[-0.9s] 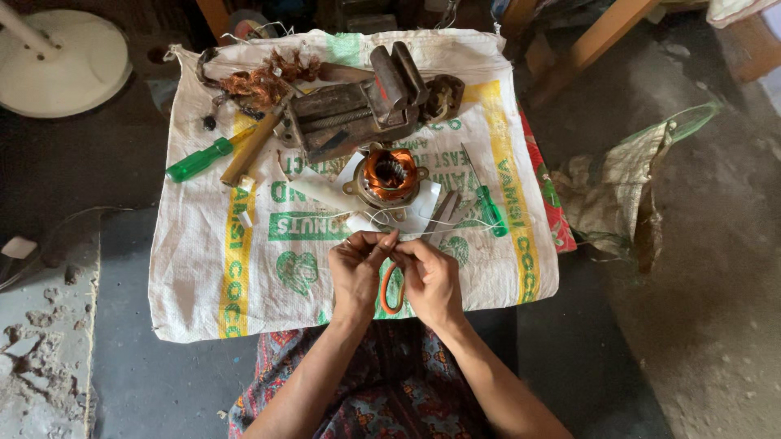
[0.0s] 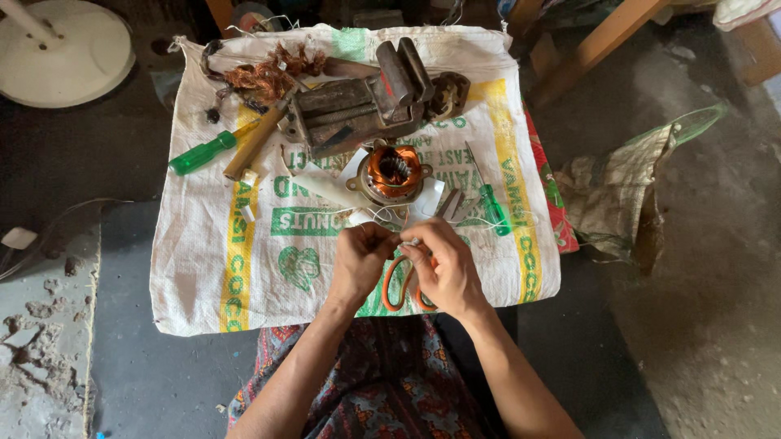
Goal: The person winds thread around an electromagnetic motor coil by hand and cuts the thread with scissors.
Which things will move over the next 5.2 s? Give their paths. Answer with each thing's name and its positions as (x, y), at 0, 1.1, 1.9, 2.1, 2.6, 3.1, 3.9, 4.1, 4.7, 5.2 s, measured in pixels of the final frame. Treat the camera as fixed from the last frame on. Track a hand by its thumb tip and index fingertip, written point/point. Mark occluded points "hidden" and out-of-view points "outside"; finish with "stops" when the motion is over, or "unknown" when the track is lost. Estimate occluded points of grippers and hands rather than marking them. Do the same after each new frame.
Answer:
white thread: (402, 241) (403, 229) (409, 236) (407, 236) (404, 243) (408, 236) (408, 231) (409, 235) (407, 229) (403, 224)
left hand: (398, 235)/(398, 240) (399, 238)/(401, 244) (399, 232)/(389, 254) (395, 229)/(399, 239) (400, 238)/(403, 244) (402, 244)/(408, 245) (406, 241)/(409, 243) (405, 241)/(408, 241) (405, 236)/(402, 231) (404, 229)/(401, 226)
right hand: (408, 249)/(409, 241) (421, 228)/(411, 226) (421, 245)/(420, 245) (422, 246)/(422, 245) (415, 249)/(411, 244) (417, 236)/(416, 231) (415, 246)/(417, 215) (416, 243)/(420, 221) (420, 238)/(413, 229) (415, 235)/(408, 226)

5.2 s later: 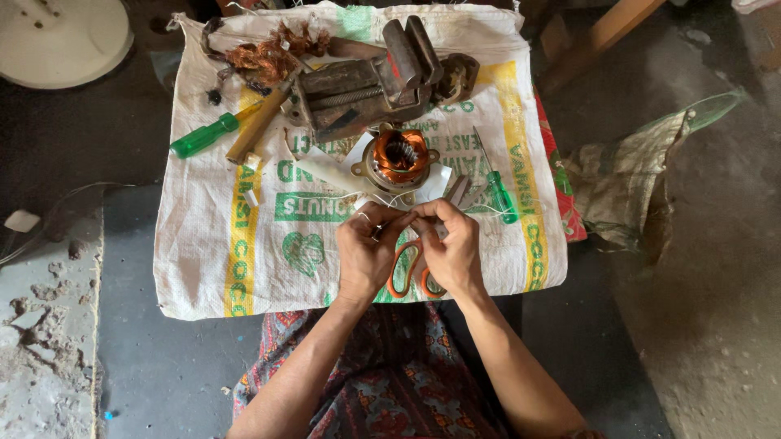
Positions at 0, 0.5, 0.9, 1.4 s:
right hand: (421, 224)/(414, 214) (416, 227)/(421, 219) (413, 233)/(414, 218) (430, 212)/(430, 217)

